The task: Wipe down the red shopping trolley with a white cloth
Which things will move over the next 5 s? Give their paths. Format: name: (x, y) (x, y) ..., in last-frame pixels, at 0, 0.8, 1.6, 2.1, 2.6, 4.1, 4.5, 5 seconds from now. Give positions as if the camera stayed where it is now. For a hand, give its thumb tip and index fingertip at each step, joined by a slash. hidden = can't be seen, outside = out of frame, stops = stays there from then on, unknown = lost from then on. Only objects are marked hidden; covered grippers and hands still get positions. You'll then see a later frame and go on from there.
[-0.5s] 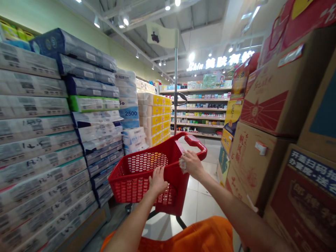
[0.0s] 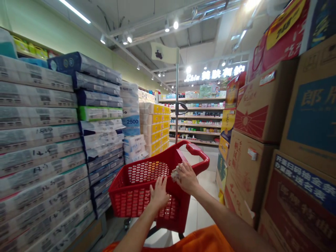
red shopping trolley: (158, 183) (162, 186) (168, 179) (170, 175) (170, 172) (167, 173) stops
white cloth: (176, 174) (202, 162) (165, 184) (161, 187) (170, 189) (179, 187) (179, 188) (185, 188)
left hand: (164, 195)/(165, 177) (164, 204)/(164, 184) (147, 210)/(146, 190) (150, 216)/(149, 194) (155, 214)/(157, 195) (152, 212)/(157, 194) (151, 211)/(156, 195) (148, 212)/(154, 194)
right hand: (179, 174)/(177, 168) (204, 159)/(199, 156) (171, 180)/(166, 178) (164, 187)/(160, 183) (171, 191)/(166, 188) (178, 193)/(174, 188) (176, 194)/(174, 188) (182, 193)/(179, 187)

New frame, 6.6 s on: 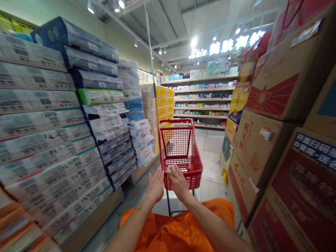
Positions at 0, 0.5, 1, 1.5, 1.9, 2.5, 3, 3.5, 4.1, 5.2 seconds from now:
white cloth: (170, 170) (173, 171) (192, 168) (193, 167) (174, 195) (182, 186) (193, 180) (202, 179) (191, 188) (193, 194)
left hand: (159, 187)/(163, 171) (160, 187)/(164, 171) (161, 186)/(165, 171) (162, 187)/(166, 171) (156, 197)/(159, 180) (187, 197)/(186, 191) (181, 206)/(183, 195) (187, 203)/(191, 189) (175, 201)/(180, 187) (176, 200)/(181, 182)
right hand: (173, 176)/(169, 172) (176, 176)/(173, 171) (192, 174)/(189, 168) (194, 173)/(191, 167) (175, 196)/(171, 192) (186, 193)/(180, 185) (196, 189)/(190, 185) (204, 187)/(198, 180) (195, 191)/(188, 187) (197, 194)/(189, 190)

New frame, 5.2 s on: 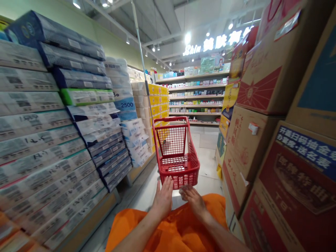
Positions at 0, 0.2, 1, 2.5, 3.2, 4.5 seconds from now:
white cloth: (184, 191) (193, 175) (175, 167) (163, 169) (177, 168) hidden
left hand: (167, 199)/(172, 180) (167, 197)/(172, 179) (159, 186)/(165, 171) (156, 190)/(160, 171) (154, 191)/(158, 171) (162, 174)/(165, 172)
right hand: (188, 191)/(180, 188) (197, 184)/(191, 179) (180, 170)/(175, 167) (168, 176)/(161, 171) (181, 175)/(173, 169) (186, 173)/(180, 168)

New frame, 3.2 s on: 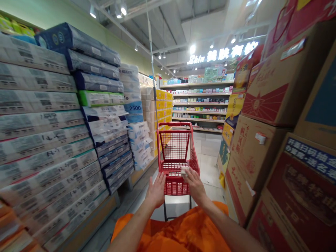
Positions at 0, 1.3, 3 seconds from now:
white cloth: (184, 173) hidden (197, 184)
left hand: (161, 195)/(165, 175) (170, 178)/(172, 176) (197, 194)/(195, 188)
right hand: (189, 180)/(180, 174) (193, 179)/(188, 173) unknown

